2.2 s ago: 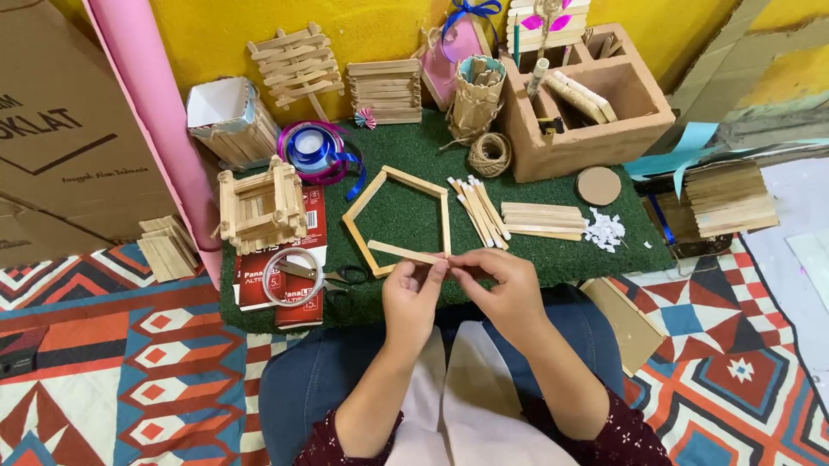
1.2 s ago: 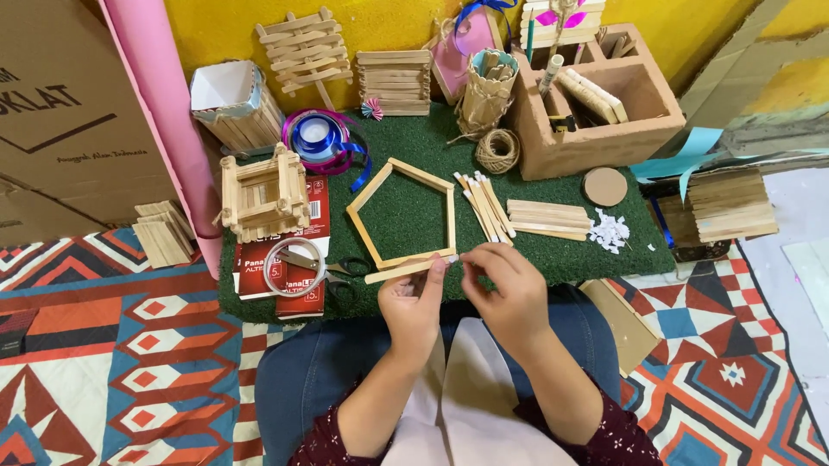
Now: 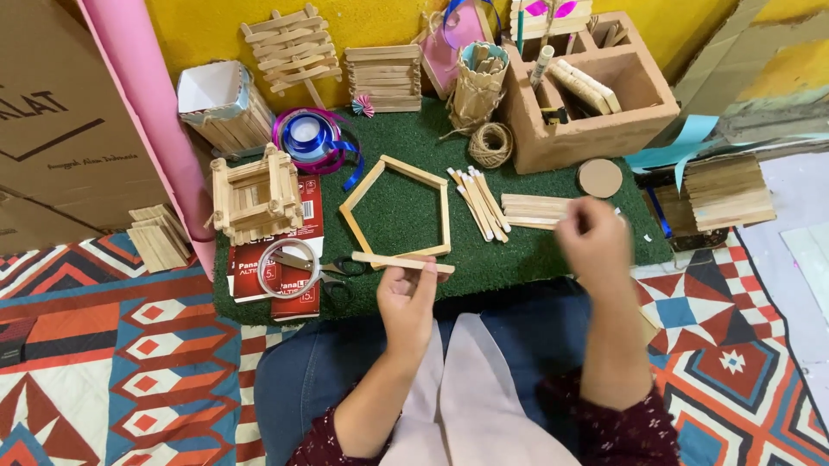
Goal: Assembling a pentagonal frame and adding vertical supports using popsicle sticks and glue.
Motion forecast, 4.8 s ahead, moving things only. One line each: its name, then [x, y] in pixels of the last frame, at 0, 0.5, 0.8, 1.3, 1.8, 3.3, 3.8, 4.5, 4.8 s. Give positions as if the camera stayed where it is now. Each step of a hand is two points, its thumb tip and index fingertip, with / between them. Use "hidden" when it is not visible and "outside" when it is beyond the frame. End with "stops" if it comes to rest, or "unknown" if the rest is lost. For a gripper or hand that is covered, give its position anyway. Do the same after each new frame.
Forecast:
wooden popsicle stick: [403, 263] [388, 245] [344, 227] [374, 195] [351, 182] stops
left hand: [432, 266]/[433, 262] [405, 254]/[412, 251] [352, 244]/[359, 239] [362, 212]/[363, 206] [345, 190]/[344, 191] [337, 218]/[334, 217] [337, 215]/[335, 215] [320, 211]/[328, 208] [339, 213]/[338, 213]
right hand: [567, 223]/[570, 223] [611, 219]/[615, 217] [619, 217]/[616, 213] [429, 191]/[405, 170] [374, 157]/[371, 156] [374, 165]/[370, 162] stops

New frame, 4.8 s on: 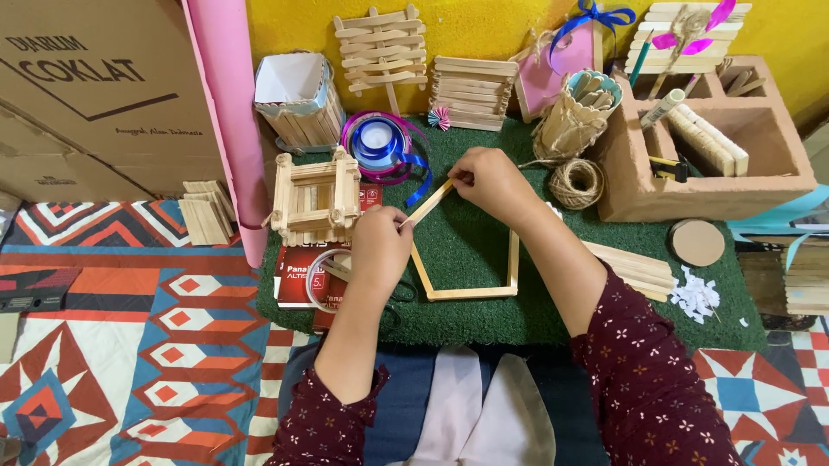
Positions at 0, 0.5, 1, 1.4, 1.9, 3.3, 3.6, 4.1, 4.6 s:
wooden popsicle stick: [429, 203] [431, 198] [434, 197] [434, 196] [446, 185] [446, 213] stops
wooden popsicle stick: hidden hidden hidden hidden hidden [531, 281] [547, 353] [555, 364] [554, 357]
left hand: [410, 226]/[407, 225] [422, 216]/[417, 207] [425, 209]/[419, 209] [425, 208]/[418, 208] [441, 201]/[430, 197] [545, 294]/[550, 294] [540, 331]/[550, 334] [549, 368]/[559, 358] [546, 374]/[556, 353]
right hand: [457, 183]/[453, 178] [465, 179]/[450, 168] [460, 185]/[452, 174] [456, 181]/[451, 175] [537, 174]/[534, 167] [543, 318]/[554, 314] [562, 321]/[557, 314] [560, 334]/[568, 337] [562, 350]/[571, 336]

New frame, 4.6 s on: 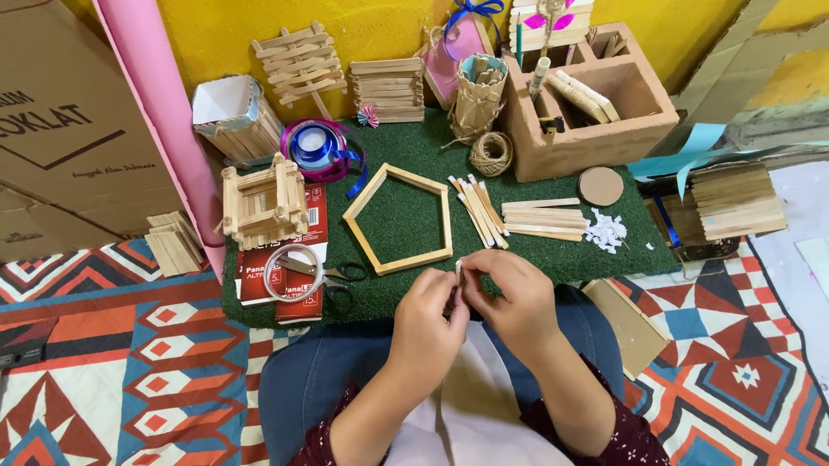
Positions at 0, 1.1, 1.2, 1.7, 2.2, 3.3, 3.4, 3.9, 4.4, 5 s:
wooden popsicle stick: [460, 287] [469, 307] [461, 298] [436, 275] [433, 269] [429, 287] [428, 290] [424, 291] [441, 305] [431, 306]
left hand: [459, 305]/[463, 285] [473, 295]/[475, 290] [462, 286]/[462, 282] [423, 260]/[432, 255] [419, 257]/[426, 250] [472, 280]/[465, 282] [472, 283]/[466, 289] [465, 280]/[462, 290] [467, 291]/[463, 292] [463, 294]/[460, 288]
right hand: [464, 280]/[466, 265] [522, 254]/[521, 254] [570, 234]/[570, 233] [618, 228]/[617, 219] [616, 214]/[613, 206] [473, 278]/[475, 276] [470, 279]/[474, 278] [486, 267]/[480, 265] [469, 291]/[477, 272] [476, 291]/[479, 276]

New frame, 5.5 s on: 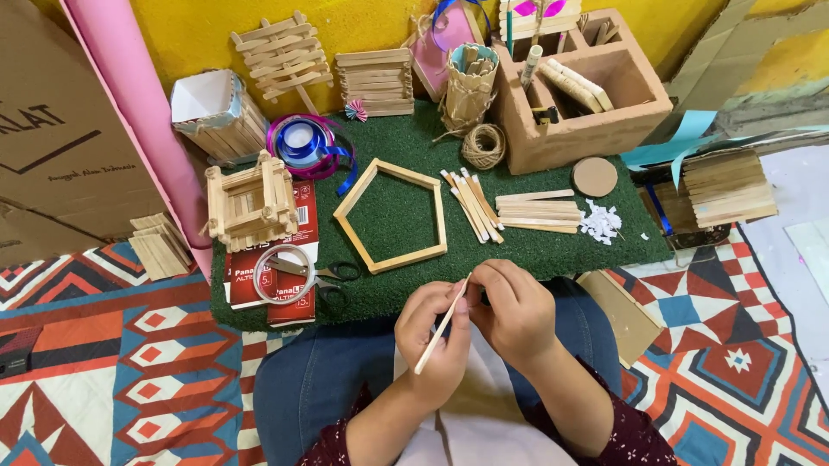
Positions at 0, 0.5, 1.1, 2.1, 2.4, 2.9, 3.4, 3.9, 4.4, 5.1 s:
wooden popsicle stick: [442, 325] [425, 297] [452, 315] [408, 259] [439, 263] [464, 272] [451, 236] [458, 203] [439, 216] [438, 216]
left hand: [467, 305]/[463, 299] [457, 289]/[456, 283] [477, 297]/[478, 286] [426, 265]/[435, 264] [443, 279]/[444, 279] [455, 250]/[479, 241] [454, 217]/[464, 210] [451, 257]/[429, 241] [450, 248]/[436, 236] [449, 245]/[438, 247]
right hand: [464, 290]/[472, 277] [474, 293]/[478, 273] [484, 288]/[491, 275] [613, 212]/[610, 206] [599, 205]/[607, 211] [508, 248]/[498, 237] [468, 193]/[447, 179] [472, 161]/[469, 162] [438, 181]/[438, 182] [441, 178]/[434, 182]

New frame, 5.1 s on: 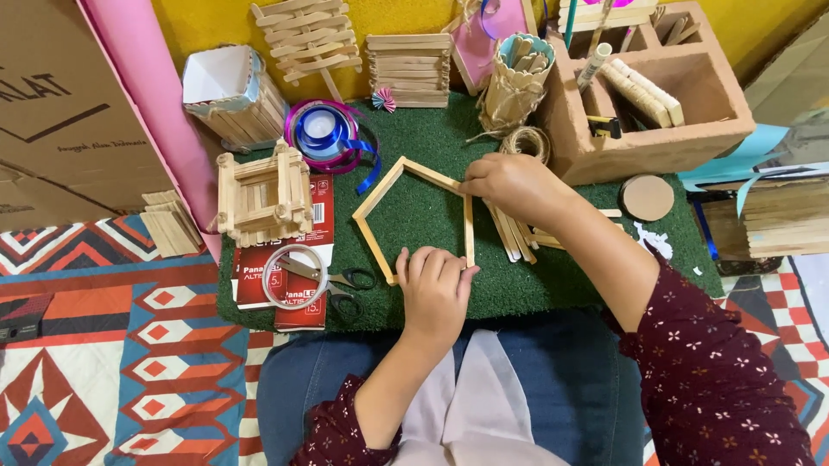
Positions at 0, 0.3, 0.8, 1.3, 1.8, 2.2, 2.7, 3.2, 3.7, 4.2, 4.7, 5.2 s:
wooden popsicle stick: hidden hidden hidden hidden hidden hidden hidden hidden hidden hidden [517, 222] [465, 319]
left hand: [479, 264]/[466, 265] [480, 264]/[468, 261] [482, 264]/[474, 255] [480, 263]/[473, 258] [473, 263]/[473, 257] [467, 253]/[468, 230] [466, 253]/[464, 228] [468, 254]/[462, 239] [470, 253]/[463, 237] [469, 253]/[461, 235] [467, 281]/[465, 252] [464, 296]/[465, 289]
right hand: [476, 186]/[467, 190] [476, 186]/[468, 188] [476, 190]/[465, 186] [475, 189]/[472, 190] [478, 193]/[474, 190] [483, 195]/[469, 192] [488, 193]/[464, 187] [483, 191]/[464, 192] [481, 227]/[463, 196] [516, 213]/[513, 207] [518, 217]/[523, 219] [484, 306]/[479, 298]

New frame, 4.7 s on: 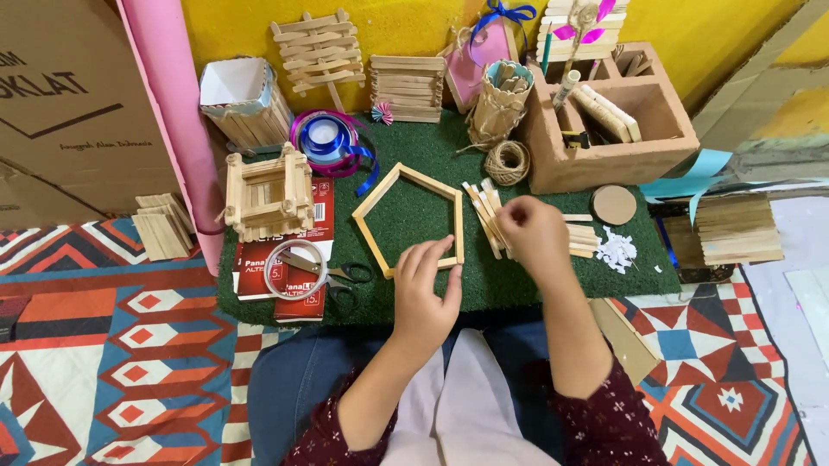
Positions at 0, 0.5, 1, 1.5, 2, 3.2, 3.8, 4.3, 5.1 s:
wooden popsicle stick: [500, 223] [455, 303] [460, 299] [460, 299] [455, 309] [461, 322] [436, 284] [441, 290] [441, 307]
left hand: [458, 266]/[457, 239] [454, 282]/[455, 277] [461, 305]/[465, 299] [460, 315]/[462, 302] [455, 327]/[457, 310] [458, 303]/[455, 296] [413, 272]/[411, 279] [462, 303]/[454, 297] [473, 309]/[468, 311]
right hand: [501, 218]/[505, 220] [473, 291]/[468, 283] [462, 288]/[461, 279] [465, 297]/[468, 285] [460, 306]/[462, 294] [579, 259]/[580, 260] [558, 268]/[554, 262] [480, 318]/[477, 312] [479, 313]/[482, 301]

